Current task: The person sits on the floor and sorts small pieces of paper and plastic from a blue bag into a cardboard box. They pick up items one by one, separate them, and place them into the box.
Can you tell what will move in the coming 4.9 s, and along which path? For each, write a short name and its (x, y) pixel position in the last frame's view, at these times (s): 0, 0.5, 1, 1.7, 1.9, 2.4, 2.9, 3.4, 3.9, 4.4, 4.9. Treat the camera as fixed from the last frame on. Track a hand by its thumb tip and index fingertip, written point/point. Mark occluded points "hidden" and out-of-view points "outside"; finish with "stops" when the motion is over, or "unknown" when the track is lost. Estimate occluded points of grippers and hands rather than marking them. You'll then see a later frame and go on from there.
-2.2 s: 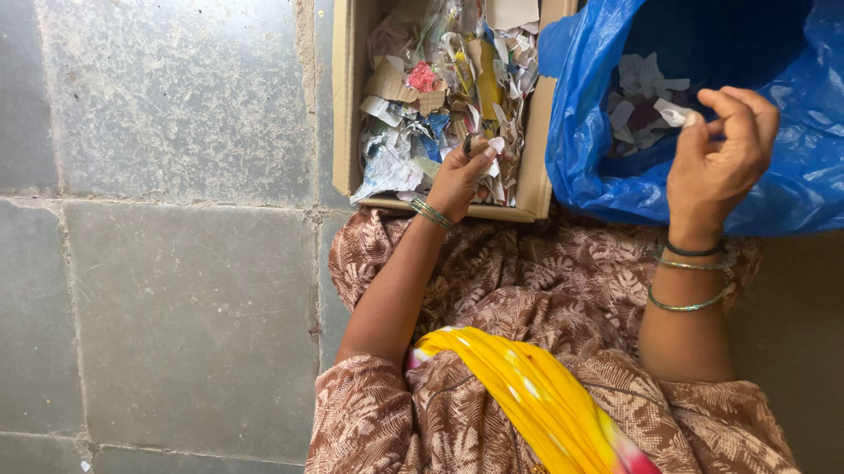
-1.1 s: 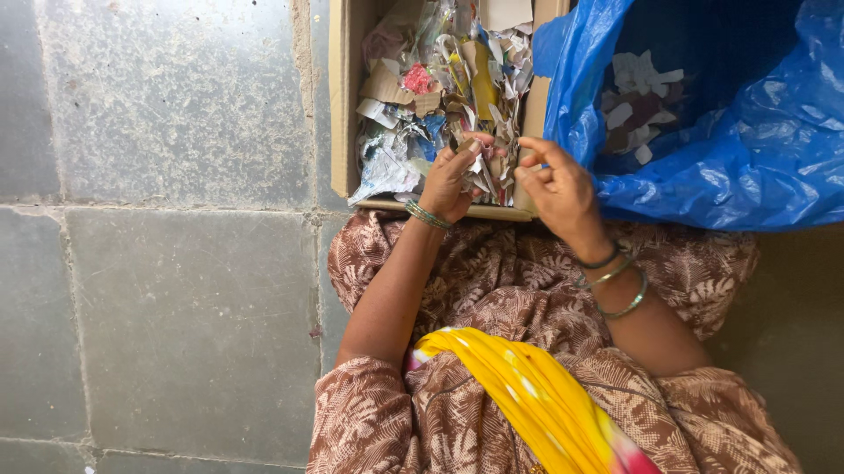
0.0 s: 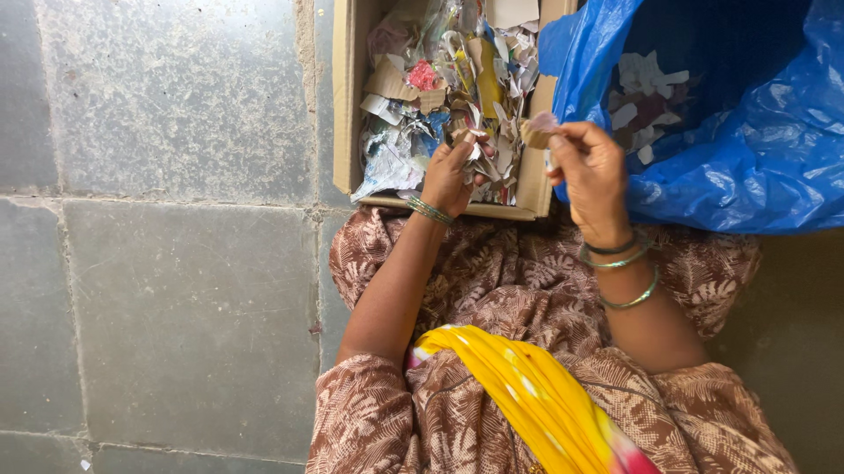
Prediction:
handful of white paper scraps: (468, 138) (474, 148) (478, 148) (480, 151) (480, 149) (490, 164) (489, 158) (485, 158) (484, 156) stops
square white paper piece: hidden hidden (496, 155) (654, 119) (625, 141) (625, 141) (625, 141) (625, 141) hidden hidden hidden
thin white paper strip: hidden hidden hidden hidden hidden (490, 159) (636, 126) hidden hidden hidden hidden
left hand: (469, 135)/(483, 138) (462, 131)/(482, 130) (482, 146)/(484, 138) (479, 148)/(485, 138) (482, 148)/(494, 140) (492, 165)/(505, 149) (486, 148)/(494, 146) (480, 147)/(484, 142) (475, 138)/(487, 138) (472, 138)/(485, 130) (456, 132)/(487, 127)
right hand: (556, 141)/(555, 137) (667, 137)/(683, 115) (508, 166)/(512, 143) (675, 134)/(688, 111) (668, 140)/(677, 114) (512, 154)/(500, 148) (682, 125)/(678, 127) (541, 165)/(541, 150) (565, 145)/(565, 140) (581, 167)/(582, 153) (480, 180)/(477, 169)

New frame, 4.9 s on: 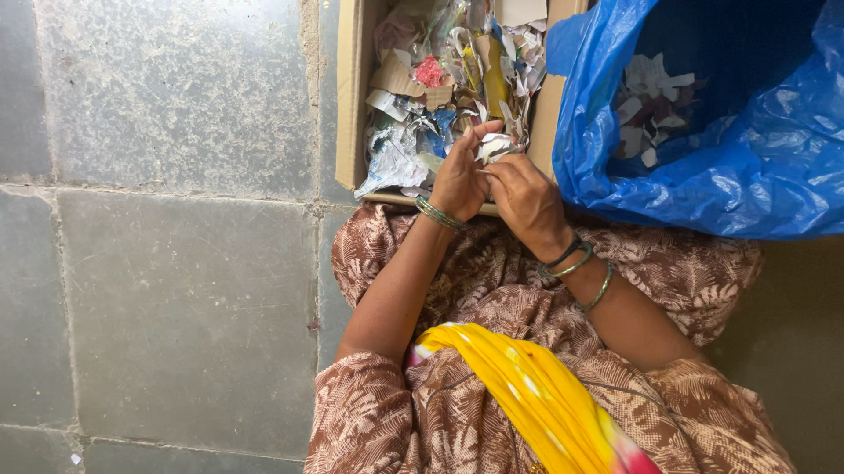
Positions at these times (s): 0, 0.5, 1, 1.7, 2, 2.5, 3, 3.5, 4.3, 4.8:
handful of white paper scraps: (493, 147) (498, 147) (502, 155) (497, 153) (500, 154) (493, 143) (497, 150) (517, 164) hidden hidden
small white paper scrap: hidden hidden (512, 165) (679, 135) hidden hidden hidden hidden hidden hidden
small pale paper scrap: hidden hidden hidden hidden (517, 162) (550, 166) hidden hidden hidden hidden
left hand: (466, 129)/(498, 124) (486, 146)/(493, 126) (499, 155)/(502, 138) (500, 151)/(498, 145) (502, 153)/(497, 146) (494, 141)/(503, 141) (497, 152)/(509, 145) (513, 161)/(528, 158) (484, 140)/(536, 146) (470, 118)/(459, 85)
right hand: (491, 178)/(488, 166) (678, 142)/(679, 135) (513, 177)/(520, 145) (661, 136)/(670, 125) (528, 178)/(534, 153) (560, 166)/(566, 159) (643, 148)/(650, 133) (542, 161)/(536, 149) (511, 187)/(513, 168) (710, 131)/(721, 118)

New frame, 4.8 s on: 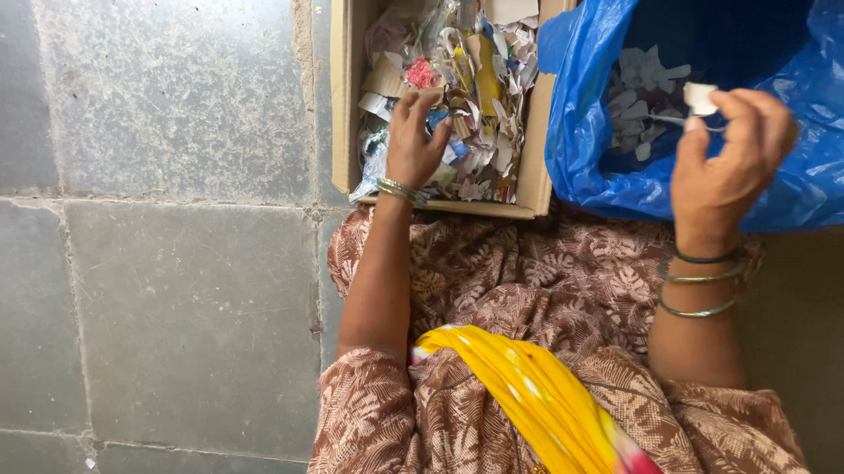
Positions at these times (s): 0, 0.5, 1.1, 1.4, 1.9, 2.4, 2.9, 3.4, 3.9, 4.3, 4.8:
red paper scrap: (421, 72) (424, 81) (476, 122) (511, 149) (494, 139) (525, 164) (607, 119) (607, 119) hidden hidden hidden
corrugated cardboard scrap: (433, 96) (434, 93) (435, 88) (487, 129) (469, 122) (501, 146) (530, 168) hidden hidden hidden hidden
narrow brown cardboard scrap: hidden hidden hidden hidden hidden hidden hidden (510, 172) (540, 174) hidden hidden
small brown paper scrap: hidden hidden hidden hidden hidden hidden hidden hidden (510, 178) (510, 174) (618, 155)
left hand: (456, 122)/(445, 91) (447, 112)/(454, 95) (434, 113)/(436, 109) (477, 154)/(475, 146) (463, 150)/(460, 142) (488, 169)/(488, 160) (512, 189)/(518, 185) (508, 178)/(504, 165) (512, 182)/(511, 182) (509, 179)/(511, 178) (477, 151)/(476, 145)
right hand: (689, 126)/(698, 114) (652, 160)/(661, 145) (595, 186)/(596, 171) (525, 194)/(520, 173) (584, 171)/(577, 155) (546, 185)/(534, 166) (574, 182)/(564, 164) (605, 163)/(607, 140) (555, 177)/(556, 167) (581, 167)/(586, 146) (635, 147)/(635, 142)

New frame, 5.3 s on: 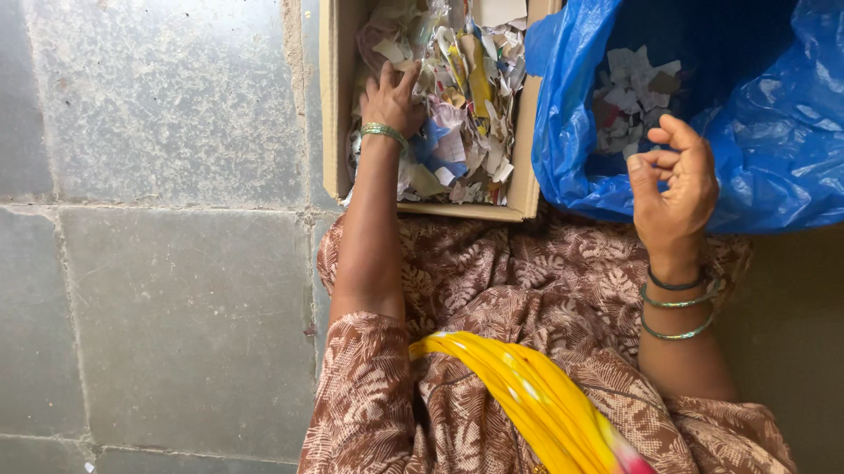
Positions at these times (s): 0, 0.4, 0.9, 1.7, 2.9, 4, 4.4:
blue and silver wrapper: hidden hidden (471, 135) (500, 109) hidden hidden hidden
handful of brown and white scraps: hidden hidden (422, 135) (404, 136) (462, 149) (470, 153) (471, 156)
notched brown cardboard piece: hidden hidden hidden hidden (440, 143) (450, 137) (475, 154)
left hand: (421, 111)/(419, 64) (397, 74)/(400, 67) (441, 140)/(440, 133) (421, 139)/(412, 122) (467, 159)/(464, 138) (471, 156)/(473, 144) (476, 159)/(478, 148)
right hand: (633, 158)/(663, 127) (613, 168)/(618, 148) (525, 192)/(521, 170) (508, 156)/(513, 125) (592, 144)/(601, 113) (560, 164)/(562, 144) (510, 169)/(517, 152)

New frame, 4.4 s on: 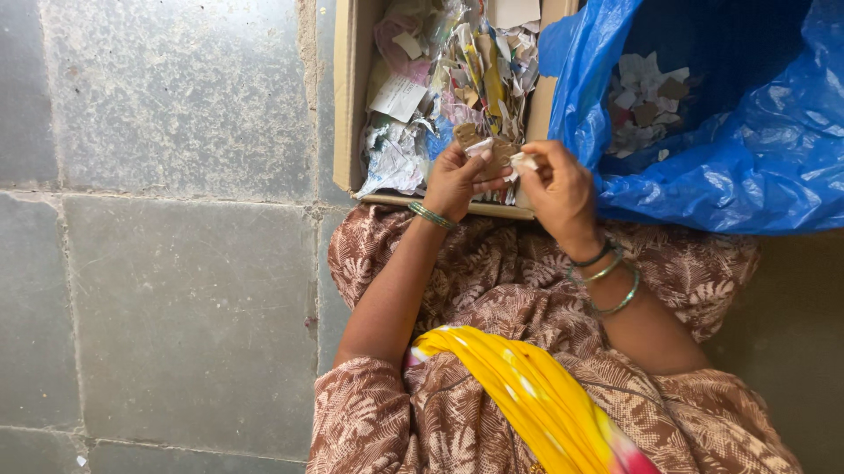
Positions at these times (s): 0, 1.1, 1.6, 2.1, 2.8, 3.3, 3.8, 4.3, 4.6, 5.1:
handful of brown and white scraps: (483, 150) (490, 153) (485, 155) (500, 172) hidden hidden hidden hidden hidden hidden
notched brown cardboard piece: (485, 149) (509, 158) (601, 115) (671, 98) stops
handful of mixed paper and cardboard scraps: hidden hidden hidden hidden hidden hidden hidden hidden (518, 95) (482, 107)
left hand: (487, 153)/(489, 143) (486, 152)/(493, 145) (485, 152)/(494, 148) (500, 164)/(512, 164) (477, 141)/(508, 139) (415, 123)/(420, 118) (529, 111)/(539, 86) (527, 117)/(529, 113) (519, 110)/(526, 101) (488, 101)/(484, 93)
right hand: (523, 163)/(531, 146) (528, 167)/(527, 147) (632, 134)/(629, 116) (519, 164)/(507, 149) (507, 191)/(498, 175) (699, 132)/(698, 110) (658, 149)/(672, 123) (619, 174)/(636, 136) (628, 182)/(638, 151) (573, 199)/(567, 184)

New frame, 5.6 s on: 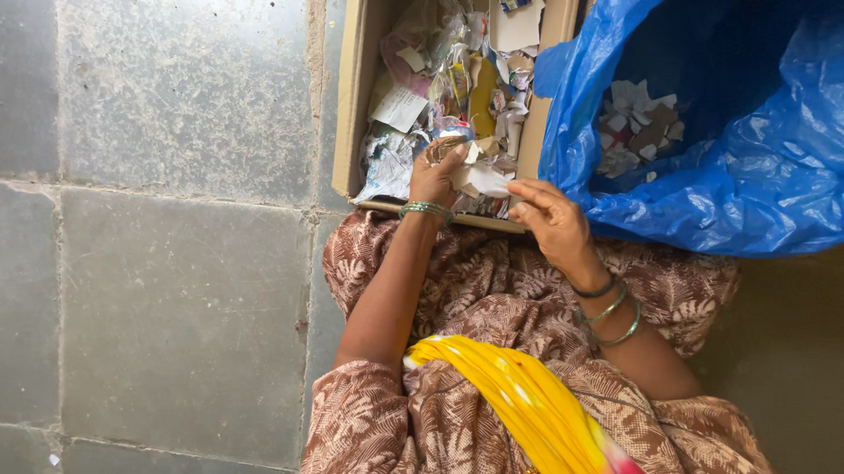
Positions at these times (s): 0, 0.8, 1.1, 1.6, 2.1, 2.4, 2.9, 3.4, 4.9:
handful of mixed paper and cardboard scraps: (463, 153) (476, 156) (489, 165) (482, 162) (484, 167) (480, 168) (472, 162) (488, 182) (466, 164)
small blue scrap: hidden hidden (502, 161) (667, 115) hidden hidden hidden hidden hidden
tan cardboard strip: hidden hidden hidden hidden (505, 176) (517, 174) (642, 137) hidden hidden
left hand: (461, 147)/(460, 138) (483, 157)/(482, 146) (497, 172)/(498, 163) (490, 163)/(488, 154) (492, 161)/(493, 155) (488, 156)/(490, 153) (479, 153)/(480, 149) (489, 175)/(495, 169) (464, 145)/(465, 139)
right hand: (522, 208)/(512, 188) (549, 195)/(546, 175) (520, 173)/(512, 156) (645, 152)/(654, 124) (531, 189)/(519, 173) (541, 187)/(529, 174) (655, 174)/(657, 149) (532, 186)/(520, 166) (573, 192)/(573, 171)

